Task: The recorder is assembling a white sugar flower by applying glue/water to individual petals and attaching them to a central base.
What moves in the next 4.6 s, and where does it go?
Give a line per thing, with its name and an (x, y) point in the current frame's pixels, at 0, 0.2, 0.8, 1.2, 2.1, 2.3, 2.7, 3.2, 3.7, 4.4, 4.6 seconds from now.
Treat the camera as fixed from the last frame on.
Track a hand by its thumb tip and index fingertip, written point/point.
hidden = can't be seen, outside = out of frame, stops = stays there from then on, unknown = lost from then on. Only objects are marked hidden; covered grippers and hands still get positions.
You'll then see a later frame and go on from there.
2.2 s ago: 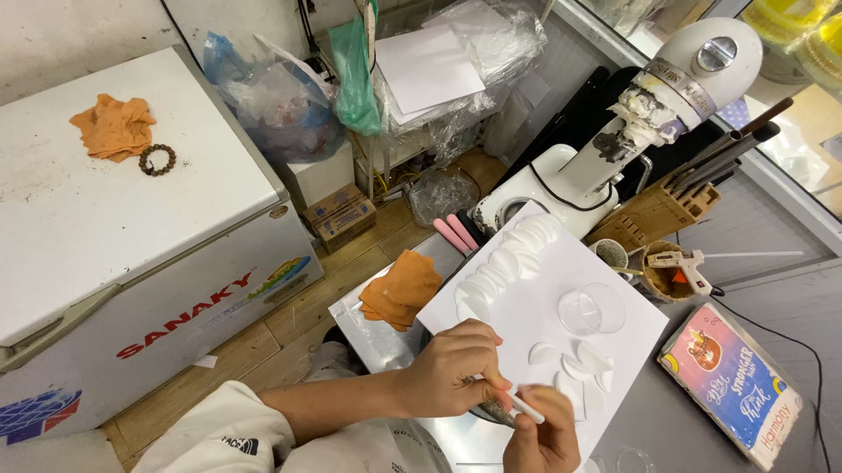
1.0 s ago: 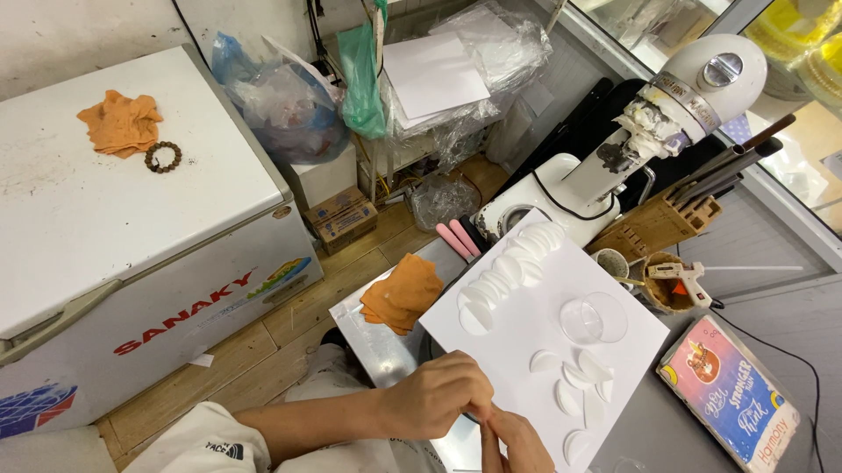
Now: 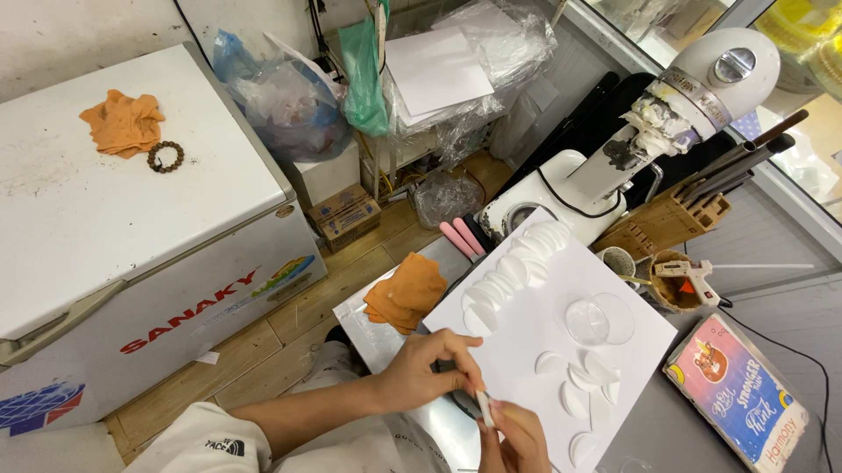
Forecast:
white round sugar petal: (484, 407) (453, 336) (464, 319) (479, 307) (478, 319) stops
white round sugar petal: hidden hidden hidden hidden hidden outside (571, 438) (524, 440) (523, 436) (524, 428) (531, 416)
left hand: (474, 381)/(465, 361) (464, 353)/(468, 321) (470, 343)/(470, 304) (476, 323)/(477, 296) (473, 326)/(474, 308) (496, 380)/(482, 366) outside/(548, 442) (515, 451)/(541, 417) (509, 459)/(503, 426) (509, 454)/(511, 425) (519, 440)/(516, 410)
right hand: (484, 415)/(497, 410) (482, 370)/(486, 358) unknown

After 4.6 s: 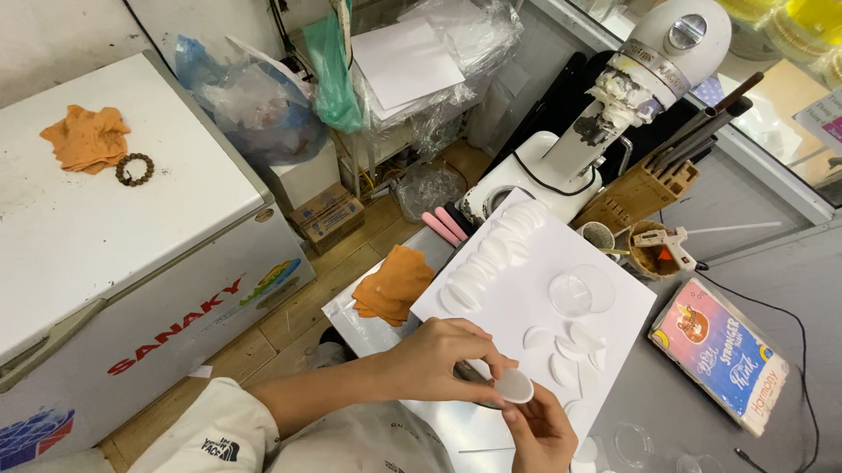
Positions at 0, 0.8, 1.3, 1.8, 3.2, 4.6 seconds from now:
white round sugar petal: (513, 386) (501, 385) (492, 378) (484, 387) (497, 393) (493, 379)
left hand: (499, 406)/(494, 378) (505, 401)/(514, 361) (500, 366)/(484, 364) (478, 391)/(465, 378) (491, 402)/(487, 390) (484, 369)/(481, 371)
right hand: (507, 407)/(518, 384) (503, 395)/(509, 396) (492, 387)/(495, 382) (487, 397)/(491, 389) (508, 398)/(511, 393) (494, 383)/(501, 374)

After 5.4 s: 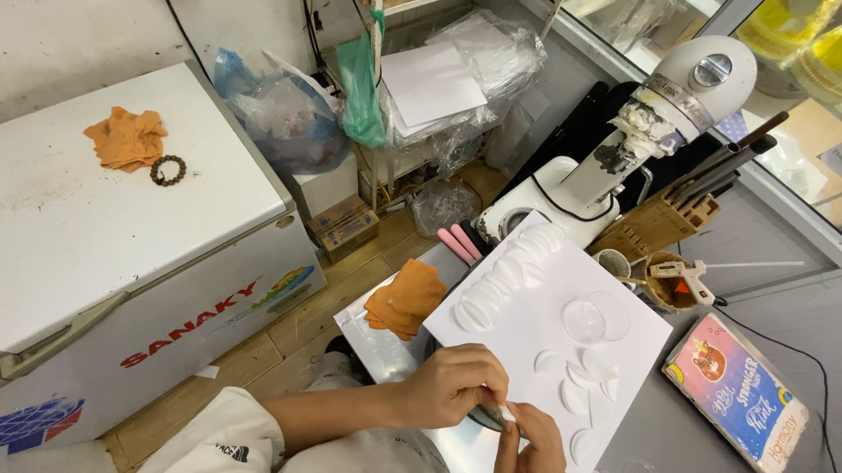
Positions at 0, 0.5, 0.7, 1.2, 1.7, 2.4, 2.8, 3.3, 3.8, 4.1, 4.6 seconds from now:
white round sugar petal: (507, 413) (513, 428) (512, 428) (481, 381) (459, 324) (465, 321) stops
left hand: (485, 383)/(493, 395) (485, 392)/(494, 407) (481, 398)/(500, 409) (462, 381)/(469, 381) (444, 318)/(451, 317) (475, 340)/(487, 294) (473, 341)/(482, 301) (471, 339)/(484, 307) (485, 351)/(505, 324) stops
right hand: (511, 415)/(516, 403) (519, 428)/(518, 418) (514, 428)/(516, 421) (490, 387)/(487, 384) (453, 396)/(461, 383) outside outside (560, 460)/(572, 458) outside outside outside/(577, 469)

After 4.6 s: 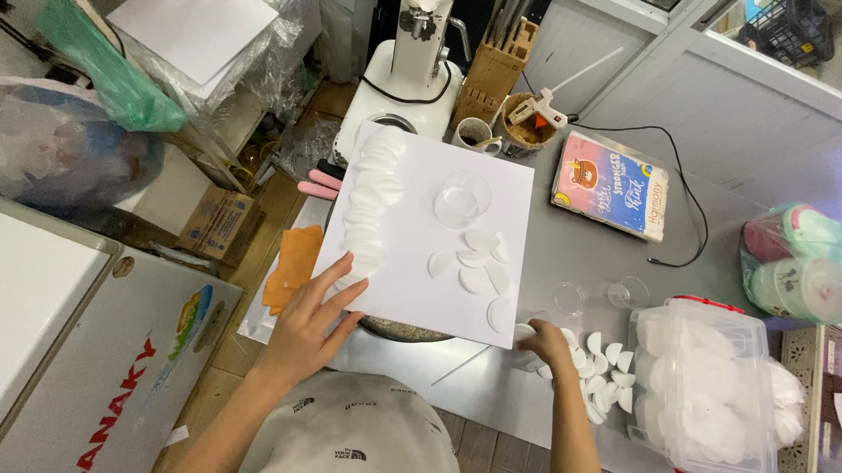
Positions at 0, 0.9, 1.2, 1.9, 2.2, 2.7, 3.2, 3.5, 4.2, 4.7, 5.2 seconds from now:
white round sugar petal: (524, 332) (447, 341) (443, 341) (442, 339) (441, 341) (438, 344) (428, 357) (424, 361) (391, 324) (395, 318) (420, 340)
left hand: (360, 313)/(364, 280) (418, 350)/(419, 330) (403, 352)/(404, 342) (399, 354)/(390, 361) (401, 358)/(389, 361) (403, 352)/(409, 336) (404, 365)/(415, 344) (403, 373)/(408, 352) (392, 328)/(378, 312) (391, 314)/(385, 296) (409, 336)/(408, 314)
right hand: (519, 347)/(524, 331) (490, 344)/(459, 318) (478, 344)/(458, 318) (477, 336)/(457, 322) (479, 334)/(453, 322) (475, 340)/(449, 335) (468, 344)/(449, 345) (461, 343)/(440, 353) (449, 294)/(444, 300) (446, 289)/(453, 286) (460, 334)/(406, 342)

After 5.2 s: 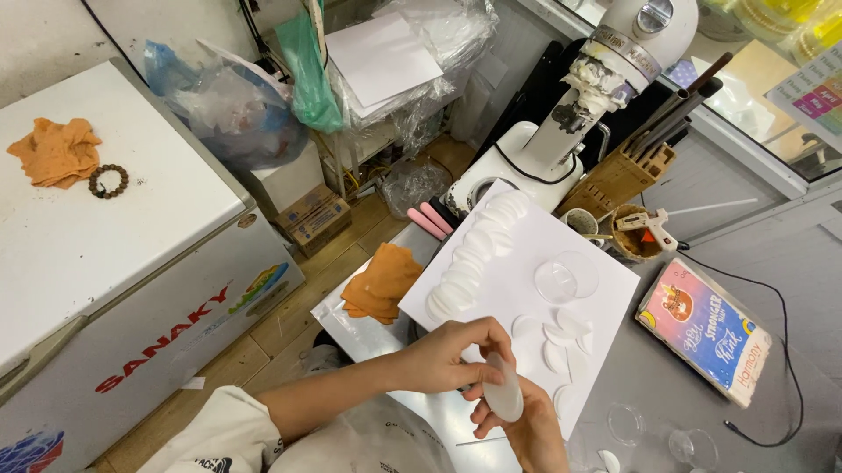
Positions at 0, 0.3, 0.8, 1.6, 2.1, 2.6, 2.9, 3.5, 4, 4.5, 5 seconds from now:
white round sugar petal: (503, 388) (507, 395) (500, 388) (503, 391) (501, 386) (494, 391) (517, 399) (487, 389) (486, 379) (473, 390) (476, 397)
left hand: (500, 378)/(503, 358) (500, 407)/(521, 390) (477, 440)/(494, 392) (487, 395)/(475, 388) (490, 384)/(477, 369) (485, 379)/(497, 365) (491, 391)/(501, 388) (487, 404)/(499, 388) (484, 386)/(481, 369) (473, 397)/(466, 386) (463, 402)/(458, 385)
right hand: (544, 398)/(479, 384) (513, 403)/(497, 378) (494, 403)/(495, 395) (508, 404)/(500, 395) (498, 390)/(498, 387) (496, 391)/(488, 398) (504, 400)/(504, 391) (484, 396)/(477, 396) (487, 389)/(490, 394) (480, 397)/(484, 390) (479, 400)/(484, 395)

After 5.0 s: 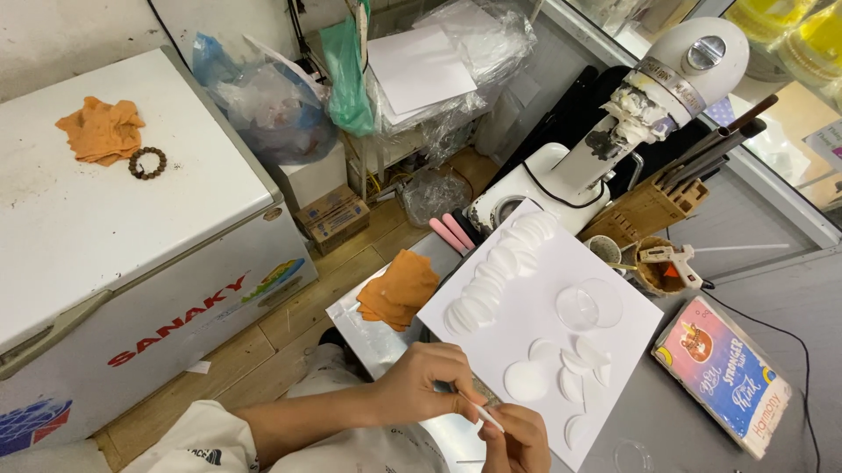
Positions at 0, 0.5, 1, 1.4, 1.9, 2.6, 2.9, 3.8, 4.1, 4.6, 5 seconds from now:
white round sugar petal: (488, 418) (481, 427) (483, 425) (482, 409) (484, 390) (479, 403) (473, 398) (473, 403) (475, 406) (479, 410) (489, 416)
left hand: (477, 421)/(473, 404) (475, 436)/(456, 415) (479, 424)/(466, 411) (481, 401)/(472, 398) (476, 386)/(476, 378) (473, 400)/(466, 395) (465, 384)/(462, 389) (469, 390)/(465, 389) (466, 389)/(465, 392) (461, 386)/(467, 392) (466, 393)/(480, 397)
right hand: (489, 420)/(494, 417) (483, 431)/(492, 426) (480, 424)/(488, 419) (477, 413)/(494, 412) (485, 398)/(491, 390) (480, 406)/(487, 398) (472, 404)/(480, 396) (475, 407)/(480, 399) (476, 413)/(483, 402) (484, 415)/(489, 407) (495, 421)/(501, 416)

